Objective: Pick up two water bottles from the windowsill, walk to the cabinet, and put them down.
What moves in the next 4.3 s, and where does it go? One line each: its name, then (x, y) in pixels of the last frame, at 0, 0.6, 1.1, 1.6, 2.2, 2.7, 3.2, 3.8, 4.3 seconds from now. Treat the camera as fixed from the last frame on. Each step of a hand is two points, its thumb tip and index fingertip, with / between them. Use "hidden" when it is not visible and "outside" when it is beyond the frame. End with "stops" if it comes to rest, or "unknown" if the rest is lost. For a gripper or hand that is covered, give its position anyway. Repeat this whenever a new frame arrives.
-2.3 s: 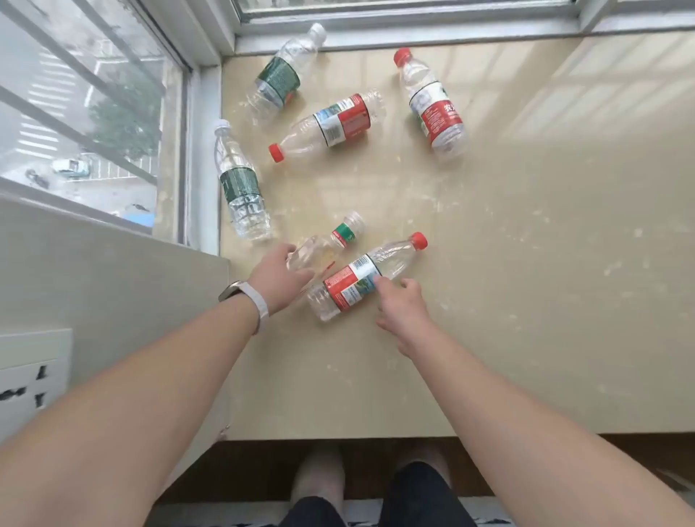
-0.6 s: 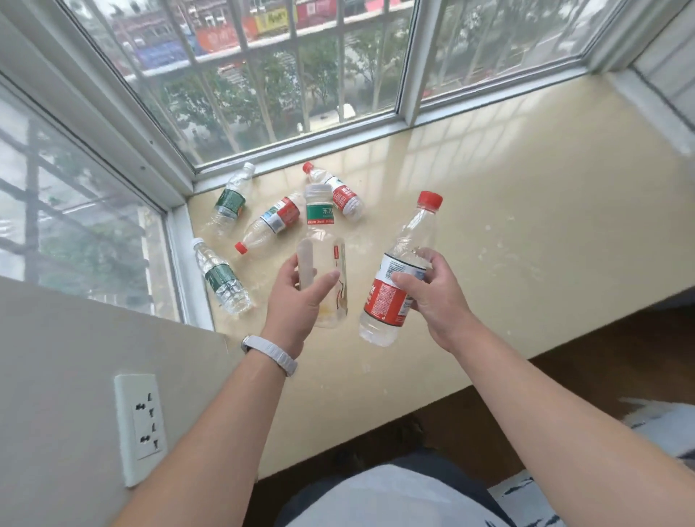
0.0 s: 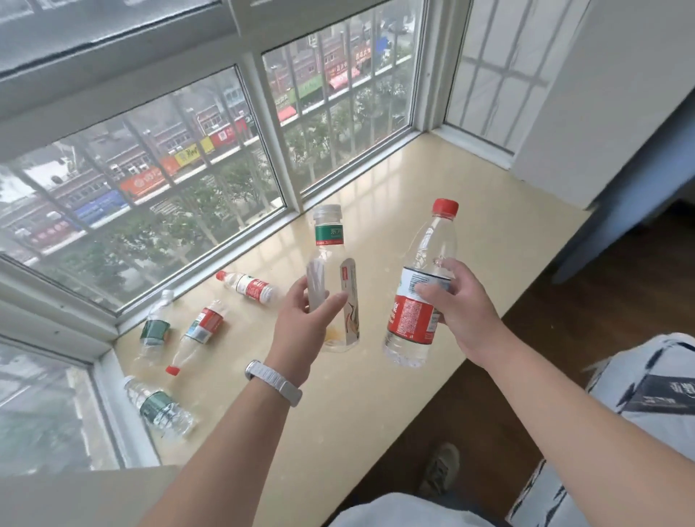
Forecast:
clear tea bottle with white cap and green neck band: (333, 285) (597, 224) outside outside outside outside outside outside outside
water bottle with red cap and red label: (420, 288) outside outside outside outside outside outside outside outside
left hand: (347, 295)/(329, 273) (624, 234)/(587, 216) outside outside outside outside outside outside outside
right hand: (416, 288)/(425, 263) outside outside outside outside outside outside outside outside

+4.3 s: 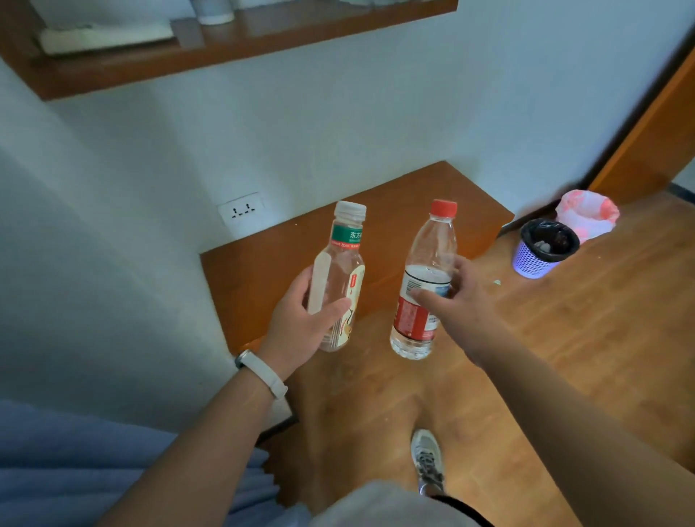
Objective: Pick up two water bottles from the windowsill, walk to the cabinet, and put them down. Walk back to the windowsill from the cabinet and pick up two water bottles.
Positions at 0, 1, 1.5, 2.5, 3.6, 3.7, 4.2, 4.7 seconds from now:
clear tea bottle with white cap and green neck band: (338, 283) (360, 203) (307, 209) (277, 260) (295, 245) stops
water bottle with red cap and red label: (425, 283) (424, 183) (354, 183) (307, 214) stops
left hand: (350, 297)/(333, 268) (377, 204)/(355, 193) (324, 211)/(301, 200) (295, 257)/(263, 258) (306, 254)/(283, 248) (316, 249)/(291, 244) (351, 248)/(320, 240) (387, 318)/(351, 313)
right hand: (412, 289)/(432, 257) (414, 192)/(420, 175) (346, 196)/(352, 174) (310, 232)/(302, 208) (343, 208)/(328, 198) (348, 205)/(333, 195) (367, 210)/(342, 206) (387, 252)/(351, 249)

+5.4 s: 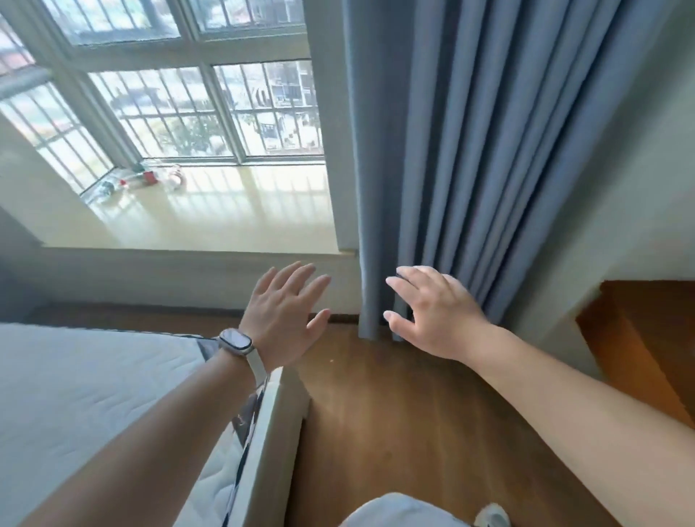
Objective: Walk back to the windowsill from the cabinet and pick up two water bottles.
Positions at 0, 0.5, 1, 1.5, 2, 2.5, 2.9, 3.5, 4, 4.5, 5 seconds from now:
left hand: (325, 312)/(322, 281) (185, 354)/(179, 329) (213, 304)/(199, 294) (279, 218)/(261, 214) (263, 195)/(247, 194) (189, 183)/(177, 180) (140, 185)/(127, 178) (90, 201)/(72, 192) (72, 169)/(56, 160) (55, 161)/(41, 152) outside
right hand: (389, 318)/(399, 297) (252, 323)/(248, 287) (259, 254)/(250, 233) (316, 185)/(305, 172) (300, 174)/(290, 165) (220, 157)/(213, 147) (173, 160)/(165, 152) (114, 171)/(104, 166) (95, 149)/(89, 149) (81, 140)/(82, 141) (18, 144)/(20, 141)

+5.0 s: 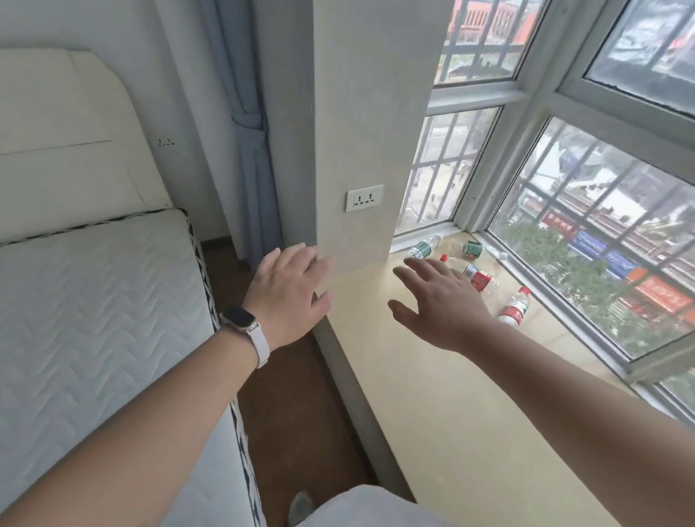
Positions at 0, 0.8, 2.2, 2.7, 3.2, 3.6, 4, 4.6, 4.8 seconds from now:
water bottle with white cap and green label: (424, 249) (424, 249) (424, 249) (424, 249) (426, 254) (426, 253) (450, 227) (460, 185) (462, 182)
water bottle with red cap and red label: (471, 275) (471, 275) (471, 275) (471, 275) (465, 271) (470, 265) (489, 241) (507, 205) (502, 207)
left hand: (326, 293)/(320, 269) (356, 230)/(357, 222) (437, 238)/(436, 237) (430, 250)/(429, 242) (431, 254)/(427, 245) (434, 251)/(428, 247) (454, 224)/(449, 221) (460, 185)/(461, 176) (460, 181)/(463, 172)
right hand: (392, 303)/(400, 274) (385, 244)/(398, 231) (460, 251)/(471, 247) (468, 275)/(479, 265) (465, 277)/(476, 275) (465, 270)/(478, 272) (477, 246)/(488, 247) (494, 202)/(504, 209) (488, 200)/(499, 213)

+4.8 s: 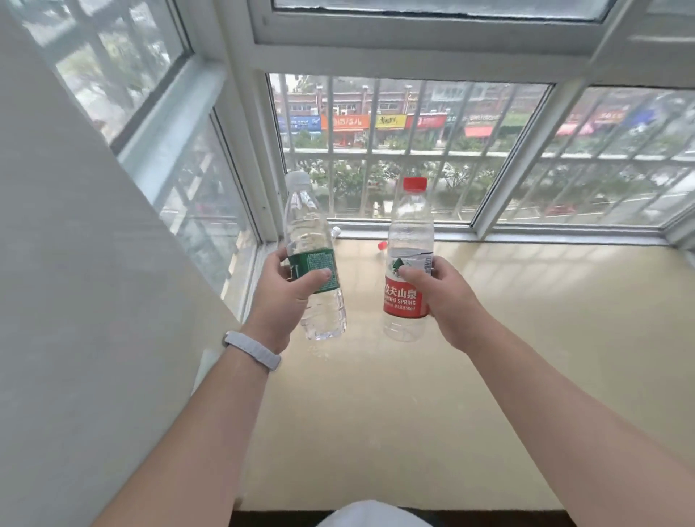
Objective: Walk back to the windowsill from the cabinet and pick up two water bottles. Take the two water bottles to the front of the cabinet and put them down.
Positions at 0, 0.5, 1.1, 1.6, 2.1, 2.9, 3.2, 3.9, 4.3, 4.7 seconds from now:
water bottle with white cap and green label: (313, 259) (383, 287) (608, 337) outside outside outside outside outside outside outside
water bottle with red cap and red label: (408, 261) (506, 331) outside outside outside hidden hidden hidden hidden hidden
left hand: (329, 273)/(306, 251) (393, 319)/(381, 290) (666, 397)/(629, 346) outside outside outside outside unknown
right hand: (397, 273)/(399, 262) (492, 340)/(489, 326) outside outside outside unknown

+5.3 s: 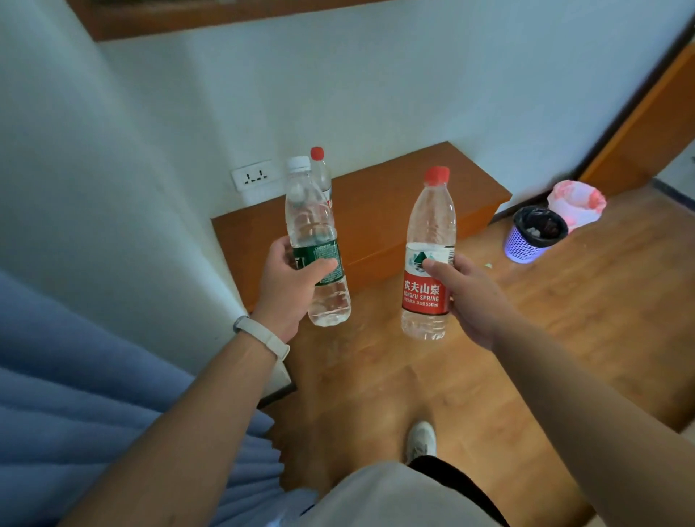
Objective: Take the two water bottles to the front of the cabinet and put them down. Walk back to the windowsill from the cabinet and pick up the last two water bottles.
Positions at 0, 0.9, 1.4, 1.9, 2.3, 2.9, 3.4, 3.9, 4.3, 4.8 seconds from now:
water bottle with white cap and green label: (316, 246) (361, 182) (348, 182) (339, 195) (336, 200) stops
water bottle with red cap and red label: (429, 255) (418, 165) (395, 169) (376, 178) (371, 184) (370, 190) stops
left hand: (333, 261)/(309, 238) (382, 183)/(359, 171) (365, 186)/(344, 167) (360, 200)/(333, 183) (359, 202)/(331, 191) (361, 203)/(332, 195) (358, 212)/(334, 205) (377, 217)/(355, 208) (386, 225)/(358, 215) (422, 321)/(385, 311)
right hand: (424, 261)/(424, 254) (416, 168)/(414, 164) (390, 178)/(395, 167) (372, 191)/(375, 174) (368, 196)/(370, 179) (374, 203)/(372, 180) (389, 193)/(383, 178) (408, 186)/(393, 177) (412, 191)/(390, 183) (433, 269)/(395, 261)

